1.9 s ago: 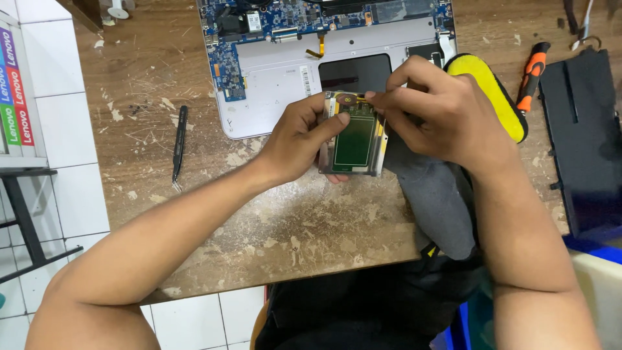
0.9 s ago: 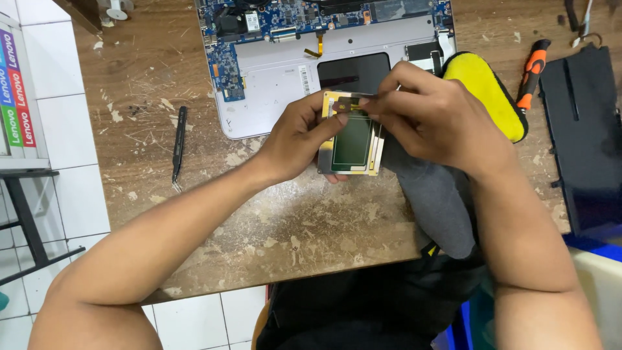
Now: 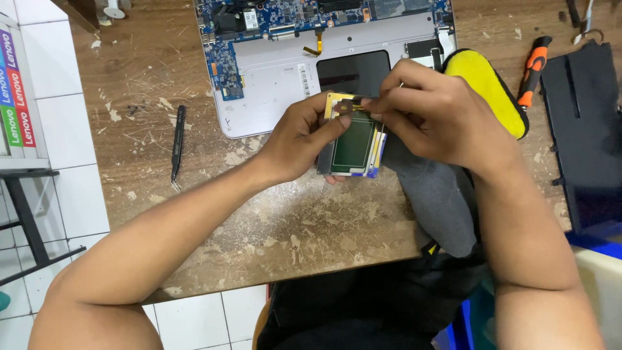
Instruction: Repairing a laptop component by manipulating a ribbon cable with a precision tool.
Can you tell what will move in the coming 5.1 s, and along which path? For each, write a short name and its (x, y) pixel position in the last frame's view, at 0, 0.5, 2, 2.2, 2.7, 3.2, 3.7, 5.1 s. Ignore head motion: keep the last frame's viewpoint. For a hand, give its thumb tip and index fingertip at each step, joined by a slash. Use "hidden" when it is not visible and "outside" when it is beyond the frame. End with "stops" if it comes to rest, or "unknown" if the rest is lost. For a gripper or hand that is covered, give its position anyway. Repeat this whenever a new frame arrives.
small yellow-handled brush: (359, 108) (367, 98) (365, 109) (364, 100) (366, 113) (364, 101) (367, 109) (364, 104)
left hand: (347, 119)/(359, 110) (348, 119)/(362, 105) (337, 110)/(340, 127) (332, 109)/(348, 118) (335, 112)/(344, 127) (333, 109)/(349, 120) (332, 110)/(340, 126) (331, 108)/(347, 126)
right hand: (376, 107)/(370, 108) (380, 103)/(386, 106) (378, 110)/(375, 108) (375, 101)/(387, 107) (377, 114)/(375, 113) (375, 102)/(382, 106) (376, 113)/(378, 113) (378, 107)/(374, 105)

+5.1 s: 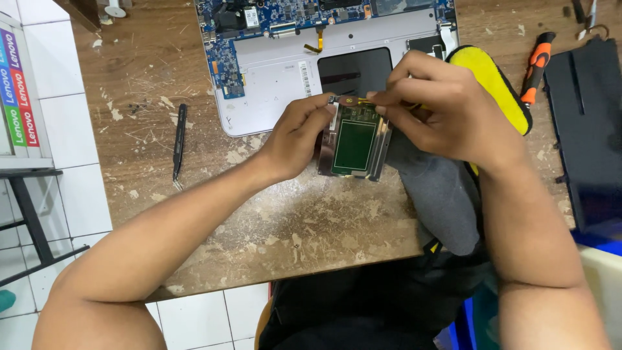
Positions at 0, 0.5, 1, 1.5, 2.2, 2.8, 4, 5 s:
touchpad module with green circuit board: (356, 138) (356, 139) (356, 140) (356, 140) (355, 141) (356, 142) (355, 169) (347, 166)
small yellow-handled brush: (365, 101) (368, 110) (363, 108) (366, 104) (367, 113) (369, 110) (383, 141) (374, 137)
left hand: (333, 105)/(349, 123) (335, 107)/(345, 129) (334, 105)/(342, 130) (334, 105)/(346, 127) (333, 104)/(337, 131) (334, 107)/(331, 134) (357, 137)/(358, 158) (342, 134)/(342, 157)
right hand: (379, 104)/(375, 102) (380, 111)/(378, 110) (376, 112)/(379, 112) (381, 106)/(385, 108) (380, 115)/(388, 116) (380, 113)/(384, 112) (382, 141)/(399, 141) (376, 137)/(392, 132)

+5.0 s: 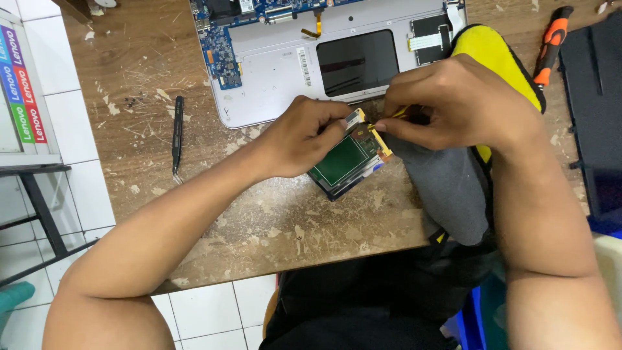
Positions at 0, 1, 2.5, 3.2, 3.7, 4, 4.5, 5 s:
small yellow-handled brush: (377, 124) (381, 132) (371, 129) (380, 128) (381, 142) (377, 139) (378, 137) (373, 132)
left hand: (343, 122)/(344, 145) (345, 123)/(342, 144) (342, 120)/(330, 142) (342, 118)/(325, 140) stops
right hand: (379, 124)/(395, 118) (388, 131)/(404, 129) (377, 125)/(389, 122) (383, 124)/(407, 124) (386, 142)/(403, 140) (384, 136)/(401, 133) (383, 136)/(400, 131) (379, 131)/(395, 127)

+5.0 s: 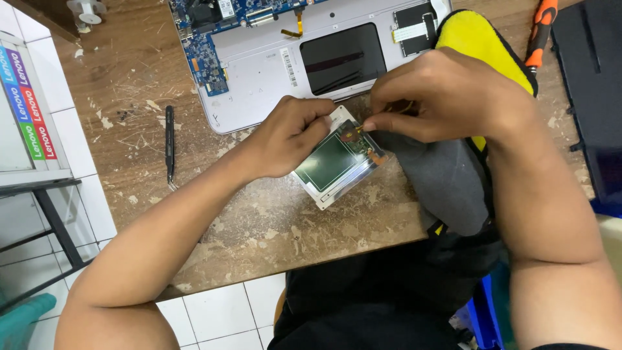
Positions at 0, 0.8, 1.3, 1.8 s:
small yellow-handled brush: (362, 128) (368, 142) (368, 136) (366, 136)
right hand: (367, 126)/(383, 121) (375, 139)/(388, 139) (374, 135)/(391, 131) (370, 133)/(392, 128)

